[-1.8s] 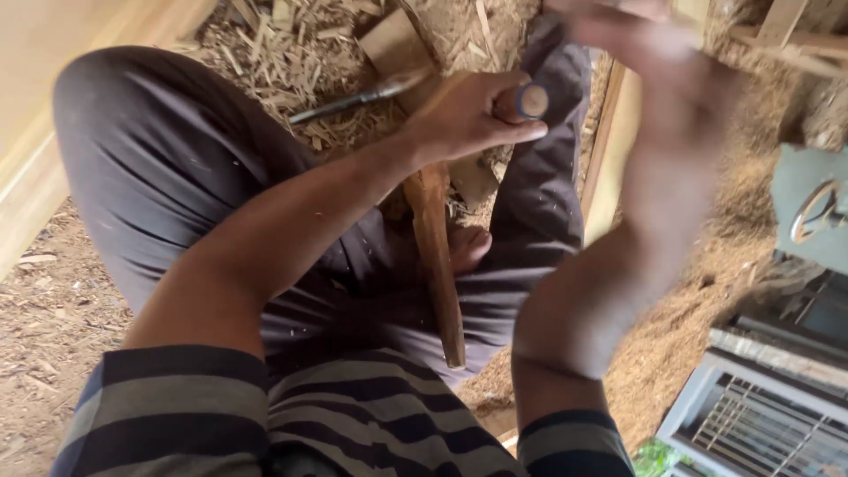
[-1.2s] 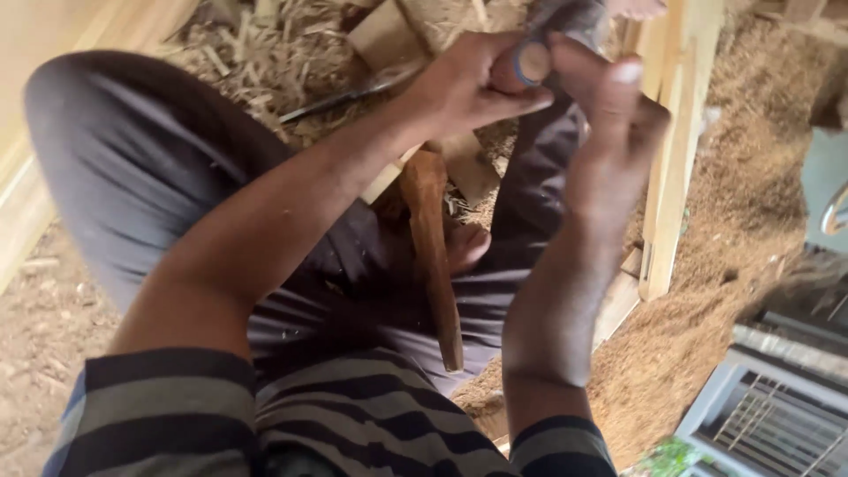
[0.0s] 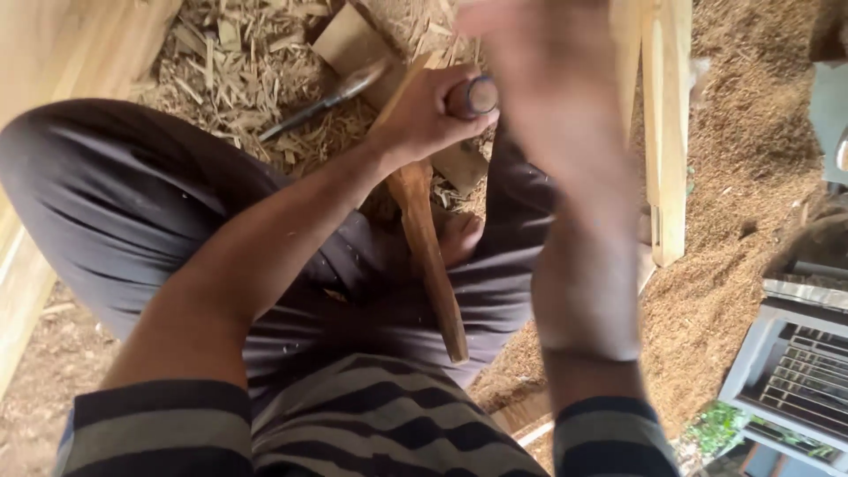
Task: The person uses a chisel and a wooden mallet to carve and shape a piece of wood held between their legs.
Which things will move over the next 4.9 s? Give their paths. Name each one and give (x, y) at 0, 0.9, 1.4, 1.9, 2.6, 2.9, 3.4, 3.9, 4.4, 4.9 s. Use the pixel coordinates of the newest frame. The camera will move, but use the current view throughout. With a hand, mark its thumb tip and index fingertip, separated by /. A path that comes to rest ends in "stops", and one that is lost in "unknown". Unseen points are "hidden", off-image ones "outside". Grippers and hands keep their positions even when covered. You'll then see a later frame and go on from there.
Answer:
wooden-handled chisel with blue ring: (469, 98) (483, 70) (493, 53) (465, 75) (472, 63) (475, 57) (481, 47) (470, 67) (462, 84) (480, 74)
left hand: (498, 122)/(487, 90) (484, 127)/(476, 109) (520, 97)/(521, 55) (501, 116)/(501, 75) (491, 125)/(490, 93) (488, 130)/(482, 109) (509, 90)/(510, 41) (496, 116)/(503, 65) (489, 111)/(486, 88) (505, 106)/(503, 66)
right hand: (445, 14)/outside (449, 27)/(457, 30) (633, 35)/(563, 29) (474, 1)/(472, 17) (455, 34)/(470, 66) (458, 26)/(463, 69) (586, 36)/(533, 30) (488, 20)/(479, 23) (464, 16)/(476, 38) (677, 59)/outside

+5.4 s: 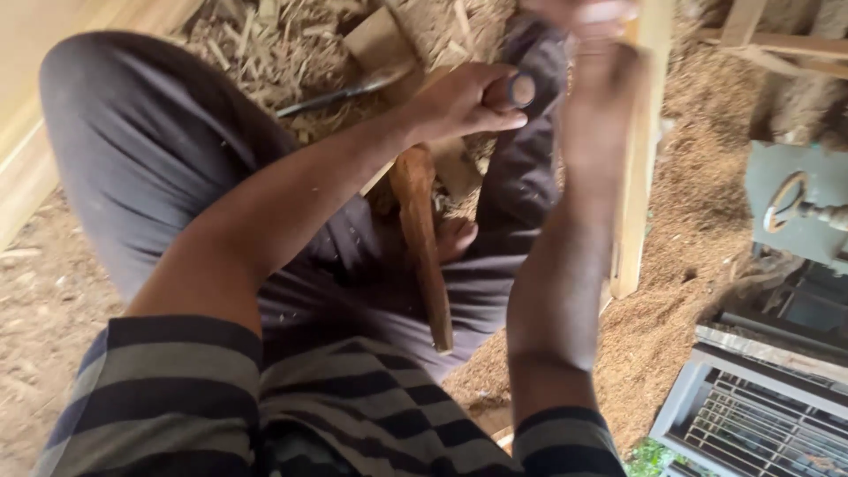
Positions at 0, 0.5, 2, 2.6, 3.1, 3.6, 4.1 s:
wooden-handled chisel with blue ring: (507, 93) (509, 77) (482, 94) (485, 100) (488, 94) (491, 87) (494, 80)
left hand: (514, 132)/(511, 101) (523, 120)/(520, 73) (489, 127)/(490, 92) (503, 131)/(500, 105) (484, 140)/(479, 123) (468, 145)/(468, 122) (509, 118)/(511, 83)
right hand: (525, 38)/(511, 64) (601, 53)/(539, 25) (501, 69)/(480, 76) (571, 52)/(545, 31) (423, 50)/(451, 87) (428, 62)/(437, 103) (552, 75)/(520, 61)

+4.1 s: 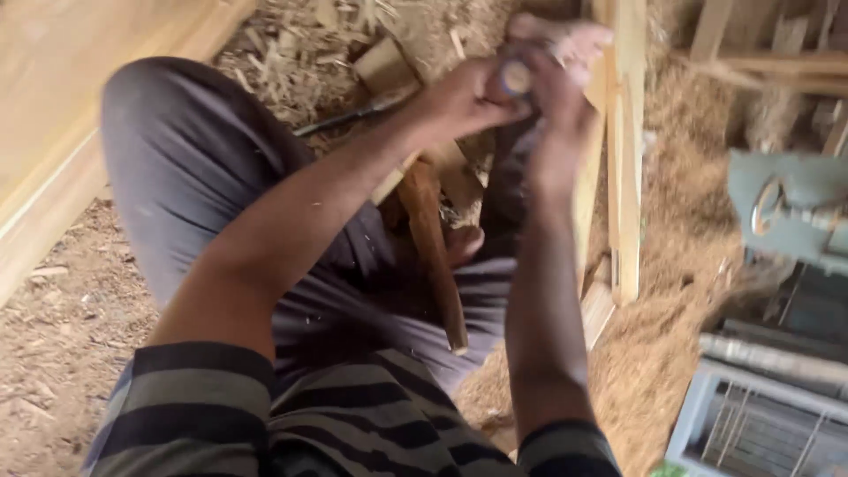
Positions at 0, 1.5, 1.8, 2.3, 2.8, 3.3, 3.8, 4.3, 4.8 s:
wooden-handled chisel with blue ring: (506, 82) (502, 104) (480, 110) (497, 95) (502, 84) (507, 72) (478, 101) (499, 89) (511, 123)
left hand: (521, 117)/(522, 85) (515, 134)/(512, 109) (496, 135)/(497, 117) (511, 127)/(507, 97) (486, 141)/(491, 122) (524, 111)/(529, 60) (499, 133)/(495, 117) (515, 119)/(514, 93) (530, 147)/(520, 130)
right hand: (567, 71)/(533, 63) (607, 16)/(556, 23) (493, 21)/(489, 63) (578, 54)/(533, 27) (471, 61)/(474, 82) (599, 59)/(546, 40) (492, 29)/(488, 66) (554, 38)/(523, 75) (678, 79)/(622, 44)

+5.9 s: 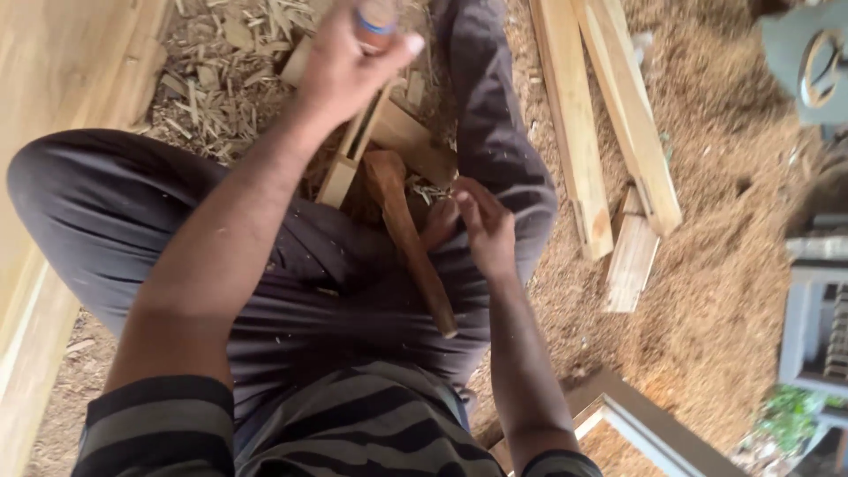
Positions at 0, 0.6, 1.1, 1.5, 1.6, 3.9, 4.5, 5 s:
wooden-handled chisel with blue ring: (372, 29) (431, 65) (481, 96) (481, 85) (481, 84) (437, 89) (449, 89) (460, 89)
left hand: (416, 49)/(394, 14) (453, 95)/(439, 66) (489, 135)/(491, 87) (480, 121)/(454, 96) (479, 121)/(453, 97) (442, 113)/(443, 97) (435, 108)/(437, 97) (473, 118)/(470, 89)
right hand: (462, 194)/(459, 179) (429, 208)/(431, 191) (391, 152)/(387, 128) (386, 150)/(377, 129) (385, 149)/(377, 126) (407, 35)/(423, 41) (393, 21)/(417, 32) (530, 93)/(492, 84)

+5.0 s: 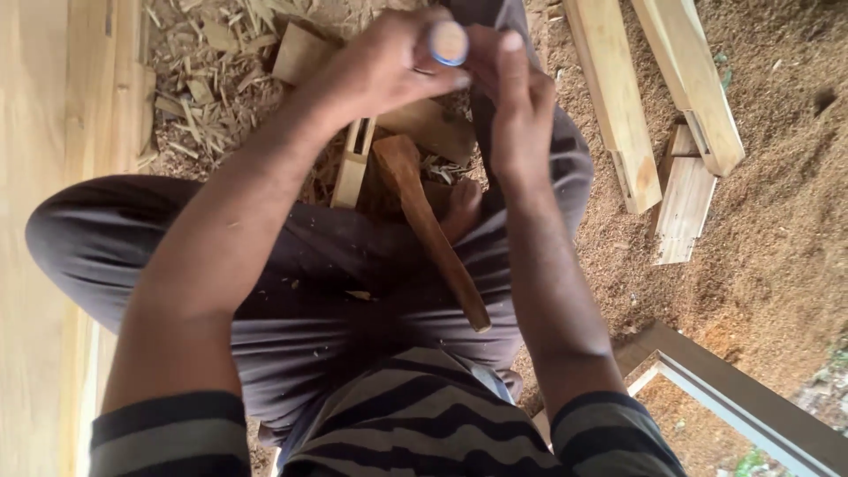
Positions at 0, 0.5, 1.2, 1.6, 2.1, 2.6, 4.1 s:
wooden-handled chisel with blue ring: (440, 48) (456, 62) (427, 62) (436, 58) (447, 52) (460, 46) (445, 69)
left hand: (460, 81)/(452, 45) (474, 96)/(462, 62) (448, 85)/(437, 76) (432, 84)/(433, 75) (418, 68)/(416, 68) (475, 76)/(453, 60) (467, 93)/(460, 51)

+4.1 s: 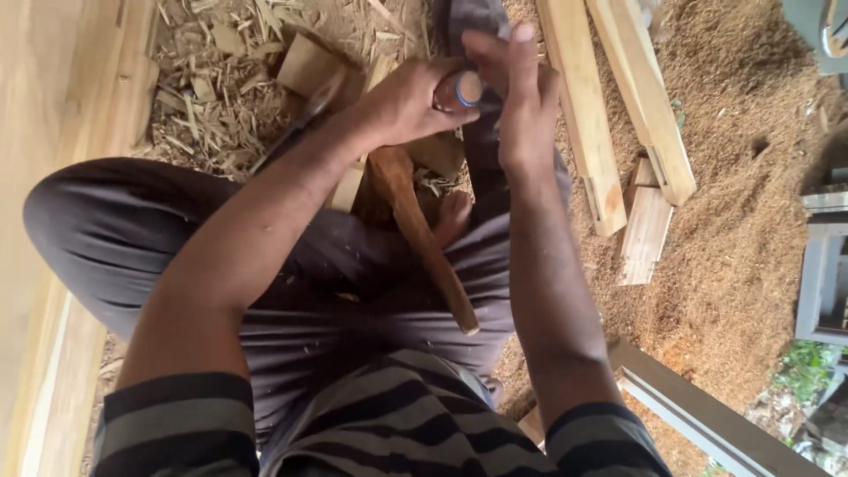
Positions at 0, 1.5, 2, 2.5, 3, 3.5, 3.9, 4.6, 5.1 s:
wooden-handled chisel with blue ring: (456, 93) (429, 91) (404, 93) (421, 87) (450, 99) (442, 106) (430, 106) (426, 86) (438, 92)
left hand: (474, 116)/(470, 79) (452, 102)/(446, 93) (424, 113)/(422, 94) (446, 116)/(434, 87) (465, 130)/(451, 104) (457, 126)/(449, 110) (441, 125)/(441, 108) (445, 112)/(444, 90) (454, 117)/(447, 93)
right hand: (533, 26)/(482, 37) (426, 11)/(431, 38) outside/(391, 37) (497, 60)/(459, 66) (526, 86)/(482, 84) (585, 46)/(556, 3) (465, 23)/(442, 26) (447, 45)/(430, 75) (519, 53)/(467, 53)

